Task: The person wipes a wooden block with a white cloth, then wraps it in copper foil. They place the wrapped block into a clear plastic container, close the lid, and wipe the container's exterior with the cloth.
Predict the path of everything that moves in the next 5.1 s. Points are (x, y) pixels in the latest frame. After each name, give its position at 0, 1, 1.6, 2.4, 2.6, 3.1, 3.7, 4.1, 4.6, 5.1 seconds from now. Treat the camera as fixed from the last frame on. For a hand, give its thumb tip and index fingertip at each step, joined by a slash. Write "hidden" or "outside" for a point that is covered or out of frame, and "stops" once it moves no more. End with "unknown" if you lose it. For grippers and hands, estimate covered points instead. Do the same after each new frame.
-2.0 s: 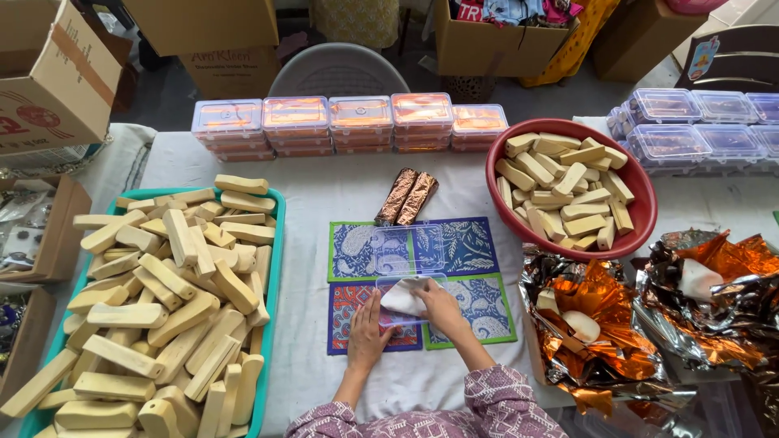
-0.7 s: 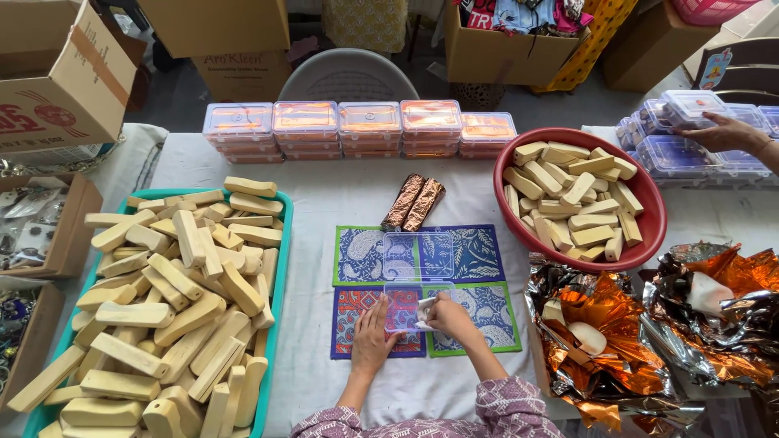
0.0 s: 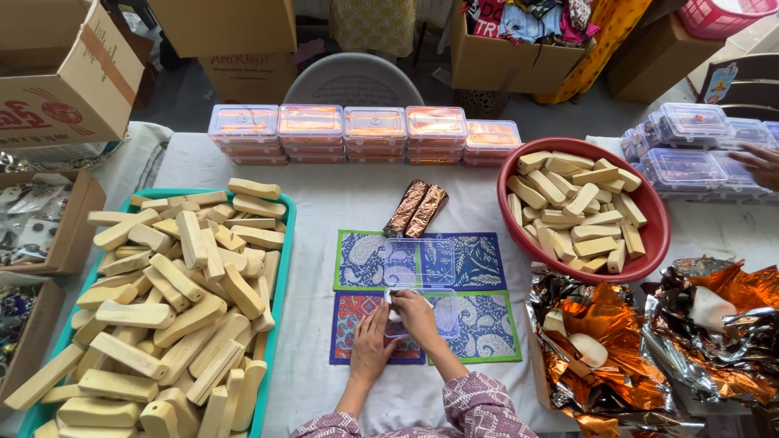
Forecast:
white cloth: (393, 307) (413, 319) (393, 309) (412, 318) (396, 316) (448, 257) (492, 265) stops
left hand: (403, 341)/(383, 301) (403, 342)/(383, 303) (400, 341)/(382, 301) (404, 339)/(383, 301) (404, 340)/(384, 301) (404, 337)/(380, 299) (411, 341)/(380, 299) (393, 257)/(385, 248) (426, 223)/(413, 214) (429, 228)/(419, 208)
right hand: (398, 307)/(392, 300) (421, 335)/(414, 331) (400, 307)/(390, 304) (422, 325)/(417, 319) (402, 324)/(397, 321) (452, 273)/(453, 259) (435, 301)/(442, 281) (458, 289)/(467, 273) (464, 298)/(477, 280) (466, 297)/(482, 281)

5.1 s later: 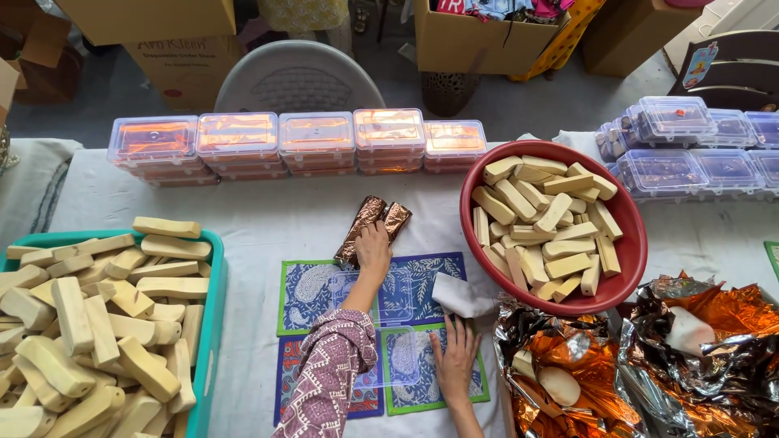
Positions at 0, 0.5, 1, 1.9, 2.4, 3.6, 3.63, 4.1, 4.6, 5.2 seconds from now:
copper foil-wrapped block: (389, 226) (380, 239) (370, 348) (375, 358) (372, 355) (377, 372) (377, 372) (381, 373) (383, 369) (378, 375)
left hand: (391, 251)/(378, 229) (381, 252)/(355, 242) (365, 363)/(351, 341) (351, 369)/(333, 338) (343, 353)/(339, 348) (367, 369)/(369, 352) stops
right hand: (431, 335)/(449, 315) (444, 341)/(462, 324) (420, 346)/(389, 331) (394, 366)/(395, 354) (393, 358)/(400, 350) (378, 392)/(379, 357) (379, 392)/(380, 356) (405, 359)/(403, 341) (415, 360)/(400, 342) (396, 363)/(396, 345)

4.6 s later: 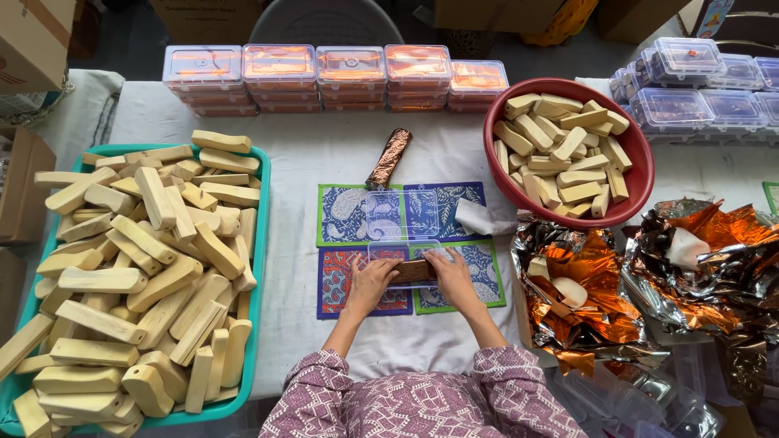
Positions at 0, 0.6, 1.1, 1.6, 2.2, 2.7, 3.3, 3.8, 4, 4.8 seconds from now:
copper foil-wrapped block: (411, 270) (408, 272) (404, 273) (399, 277) (398, 277) (400, 277) (396, 266) (395, 258) (396, 256) (399, 252)
left hand: (397, 273)/(400, 259) (396, 273)/(400, 259) (396, 273)/(400, 259) (373, 274)/(381, 251) (377, 273)/(379, 266) (396, 278)/(385, 268) (388, 280)/(379, 254) (398, 266)/(383, 239) (390, 198)/(376, 191) (390, 161)/(377, 153)
right hand: (438, 266)/(425, 251) (424, 262)/(423, 247) (406, 298)/(405, 257) (410, 293)/(406, 264) (409, 292)/(406, 264) (409, 291)/(406, 265) (408, 279)/(403, 253) stops

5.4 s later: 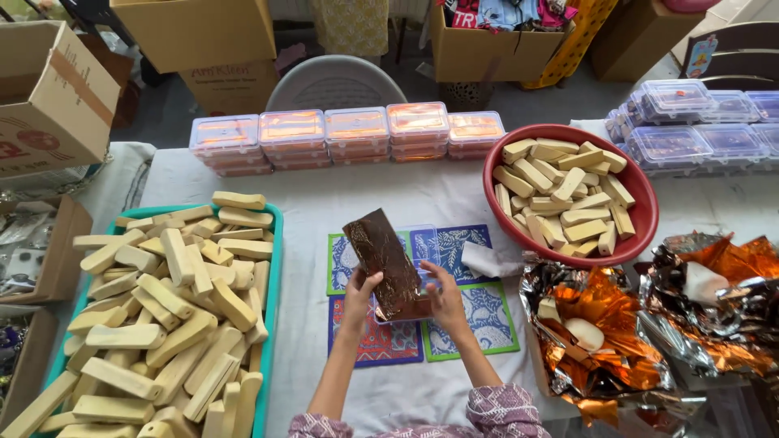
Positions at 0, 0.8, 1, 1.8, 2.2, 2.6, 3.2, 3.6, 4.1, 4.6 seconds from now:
copper foil-wrapped block: (383, 259) (382, 277) (381, 272) (382, 272) (360, 275) (357, 279) (392, 283) (414, 280) (412, 291) (405, 285)
left hand: (380, 275)/(378, 265) (389, 288)/(386, 275) (389, 283)/(388, 273) (396, 286)/(390, 277) (365, 281)/(358, 269) (364, 288)/(355, 275) (406, 298)/(398, 281) (401, 299)/(383, 277) (378, 297)/(381, 284) (379, 289)/(380, 276)

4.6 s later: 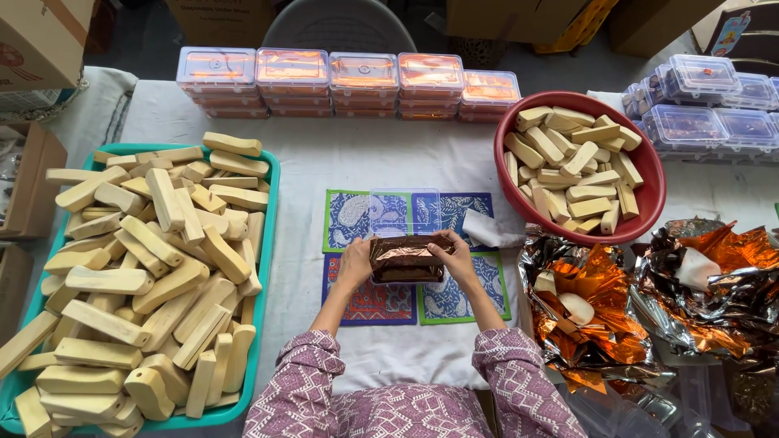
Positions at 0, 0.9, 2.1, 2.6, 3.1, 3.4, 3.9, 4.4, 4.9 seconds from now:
left hand: (378, 252)/(380, 239) (405, 259)/(413, 243) (399, 250)/(403, 238) (398, 249)/(403, 238) (400, 250)/(402, 229) (402, 251)/(402, 234) (373, 247)/(379, 238) (376, 239)/(378, 236) (370, 217)/(361, 212)
right hand: (429, 245)/(431, 237) (426, 241)/(426, 235) (430, 251)/(423, 239) (433, 249)/(425, 237) (424, 255)/(419, 238) (414, 268)/(413, 242) (413, 269)/(413, 243) (413, 267)/(415, 241) (447, 220)/(450, 212)

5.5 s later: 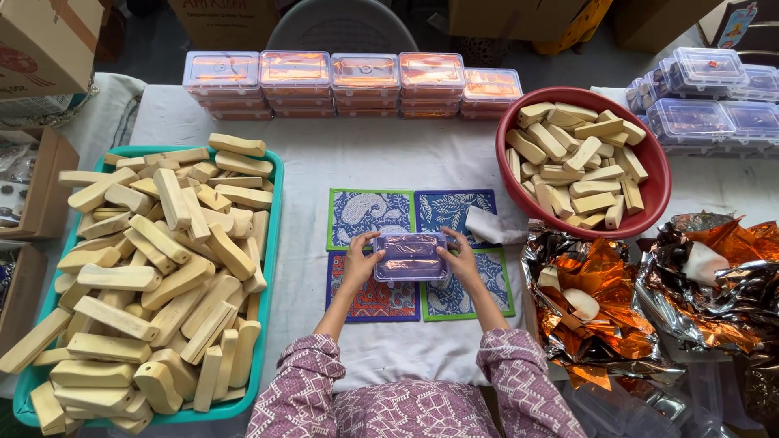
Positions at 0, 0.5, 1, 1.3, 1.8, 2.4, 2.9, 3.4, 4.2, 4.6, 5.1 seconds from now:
white cloth: (487, 225) (487, 225) (487, 225) (487, 225) (485, 226) (425, 270) (418, 267) (414, 257) (423, 269) (406, 253) (425, 278)
left hand: (384, 252)/(378, 232) (403, 289)/(389, 239) (399, 290)/(389, 241) (398, 290)/(389, 242) (403, 296)/(377, 245) (417, 264)/(414, 251) (391, 260)/(376, 246) (375, 275)/(369, 260) (375, 273)/(372, 260) (374, 274)/(371, 262) (384, 273)/(374, 260)
right hand: (435, 249)/(439, 229) (415, 278)/(421, 239) (417, 289)/(419, 240) (417, 288)/(418, 240) (463, 242)/(469, 233) (440, 257)/(440, 235) (437, 248)/(450, 225) (393, 253)/(415, 223) (407, 268)/(417, 242) (387, 246)/(404, 221) (409, 277)/(417, 249)

